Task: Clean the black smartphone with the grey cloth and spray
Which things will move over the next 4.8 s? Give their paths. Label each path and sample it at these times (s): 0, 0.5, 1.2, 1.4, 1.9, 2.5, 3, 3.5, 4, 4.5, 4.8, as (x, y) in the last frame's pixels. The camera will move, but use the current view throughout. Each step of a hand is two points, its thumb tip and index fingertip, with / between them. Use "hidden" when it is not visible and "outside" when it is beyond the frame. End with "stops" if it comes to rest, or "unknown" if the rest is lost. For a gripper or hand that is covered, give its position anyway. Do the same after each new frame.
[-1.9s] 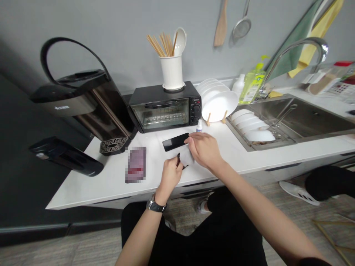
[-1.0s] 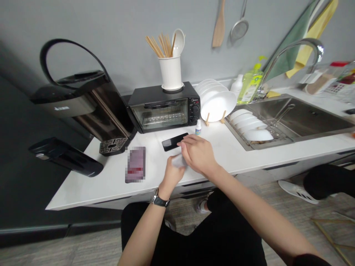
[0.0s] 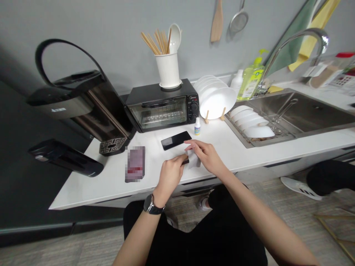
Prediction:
grey cloth: (194, 157) (208, 157) (180, 161) (179, 164) (179, 159) (199, 159) (177, 164) (179, 157) (199, 158) (176, 160) (201, 161)
left hand: (180, 164)/(188, 158) (187, 169)/(181, 150) (173, 169)/(172, 149) (174, 170)/(170, 149) (171, 169)/(171, 150) (178, 171)/(171, 149) (172, 172)/(166, 148) (171, 170)/(168, 147) (178, 172)/(169, 147) (171, 170)/(164, 147) (178, 172)/(168, 146)
right hand: (191, 145)/(185, 145) (207, 152)/(204, 146) (173, 169)/(172, 157) (176, 177)/(170, 164) (174, 166)/(174, 154) (196, 162)/(192, 151) (181, 177)/(174, 164) (172, 166)/(173, 155) (200, 163)/(197, 152) (171, 174)/(168, 160) (199, 166)/(196, 154)

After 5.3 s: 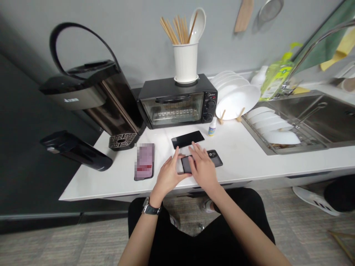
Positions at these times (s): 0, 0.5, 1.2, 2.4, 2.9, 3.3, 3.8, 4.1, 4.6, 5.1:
dark grey smartphone with black rim: (202, 161) (202, 158) (198, 154) (204, 164) (204, 161) (201, 164) (203, 162) stops
grey cloth: (194, 152) (186, 160) (201, 148) (210, 167) (186, 165) (212, 159) (202, 171) (212, 154) (204, 168) (186, 167)
left hand: (189, 174)/(179, 145) (185, 171)/(178, 146) (187, 169)/(181, 146) (193, 178)/(184, 147) (188, 175)/(182, 147) (192, 176)/(186, 147) stops
right hand: (190, 158)/(188, 148) (181, 176)/(181, 161) (192, 166)/(201, 147) (212, 183)/(208, 165) (183, 191)/(183, 170) (205, 172)/(209, 154) (202, 186)/(197, 169) (196, 169)/(206, 152) (207, 184)/(203, 167) (176, 193)/(180, 169)

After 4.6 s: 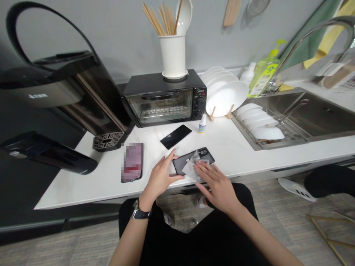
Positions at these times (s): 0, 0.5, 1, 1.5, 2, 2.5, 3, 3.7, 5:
grey cloth: (194, 167) (176, 167) (193, 156) (203, 164) (178, 166) (201, 154) (182, 170) hidden (181, 172)
left hand: (182, 176)/(176, 148) (176, 172)/(175, 149) (182, 176)/(177, 149) (183, 176)/(178, 149) (175, 174)/(175, 149) (182, 175)/(179, 151) (179, 174)/(177, 151) (171, 171)/(175, 150) (178, 174)/(175, 148)
right hand: (197, 183)/(193, 166) (164, 194)/(169, 169) (186, 171)/(190, 154) (201, 178)/(201, 161) (168, 187)/(171, 167) (193, 167)/(198, 150) (180, 188)/(176, 169) (168, 172)/(173, 157) (189, 184)/(177, 171)

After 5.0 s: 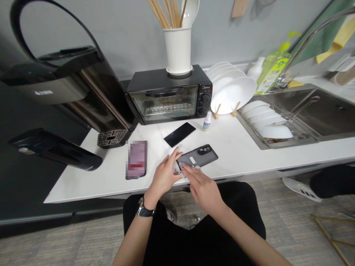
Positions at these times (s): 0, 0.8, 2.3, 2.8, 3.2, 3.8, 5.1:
grey cloth: (185, 171) (178, 165) (215, 156) (187, 154) (187, 165) (208, 150) (206, 153)
right hand: (193, 182)/(181, 169) (185, 178)/(176, 164) (215, 160)/(211, 155) (187, 159)/(182, 149) (189, 179)/(180, 173) (194, 158)/(197, 146) (212, 160)/(206, 151)

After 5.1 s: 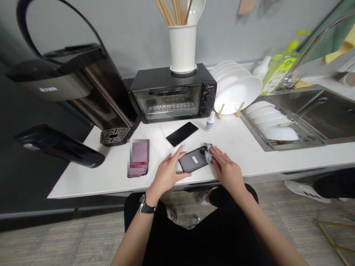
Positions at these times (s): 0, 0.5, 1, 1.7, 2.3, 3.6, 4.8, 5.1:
grey cloth: (209, 153) (184, 164) (209, 144) (216, 152) (186, 156) (211, 152) (192, 155) (215, 161)
right hand: (214, 160)/(208, 151) (189, 173)/(180, 166) (210, 148)/(207, 144) (214, 169)/(211, 158) (187, 170)/(178, 162) (212, 165)/(202, 157) (188, 167)/(180, 158) (214, 168)/(205, 161)

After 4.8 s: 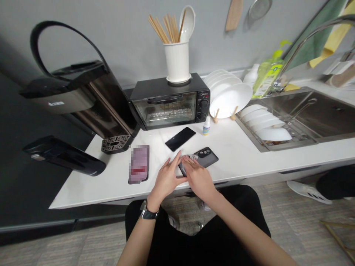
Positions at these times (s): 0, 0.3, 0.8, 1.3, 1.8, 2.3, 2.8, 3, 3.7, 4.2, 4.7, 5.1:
dark grey smartphone with black rim: (199, 160) (198, 161) (195, 161) (195, 161) (197, 157) (197, 153) (191, 145) (183, 137) stops
black smartphone with white label: (180, 139) (180, 139) (180, 139) (180, 139) (180, 139) (182, 138) (168, 145) (176, 158) (200, 166) (195, 167) (199, 165) (200, 164)
grey cloth: (191, 159) (213, 163) (208, 152) (200, 149) (215, 153) (204, 158) (194, 152) (197, 139) (214, 149) (205, 154) (205, 173) (191, 167)
left hand: (186, 177)/(181, 151) (189, 178)/(181, 150) (189, 177)/(182, 150) (189, 177)/(182, 150) (181, 163)/(184, 165) (179, 148)/(175, 140) (162, 157)/(161, 154) (165, 169)/(166, 168) (195, 181)/(191, 161) (191, 180)/(183, 155) (190, 182)/(180, 154) (184, 179)/(180, 155)
right hand: (188, 171)/(179, 162) (213, 171)/(203, 164) (207, 158)/(199, 149) (197, 158)/(189, 150) (223, 156)/(217, 150) (213, 160)/(205, 155) (201, 154)/(195, 151) (201, 143)/(196, 137) (218, 154)/(212, 150) (213, 154)/(205, 150) (203, 183)/(196, 169) (187, 176)/(183, 163)

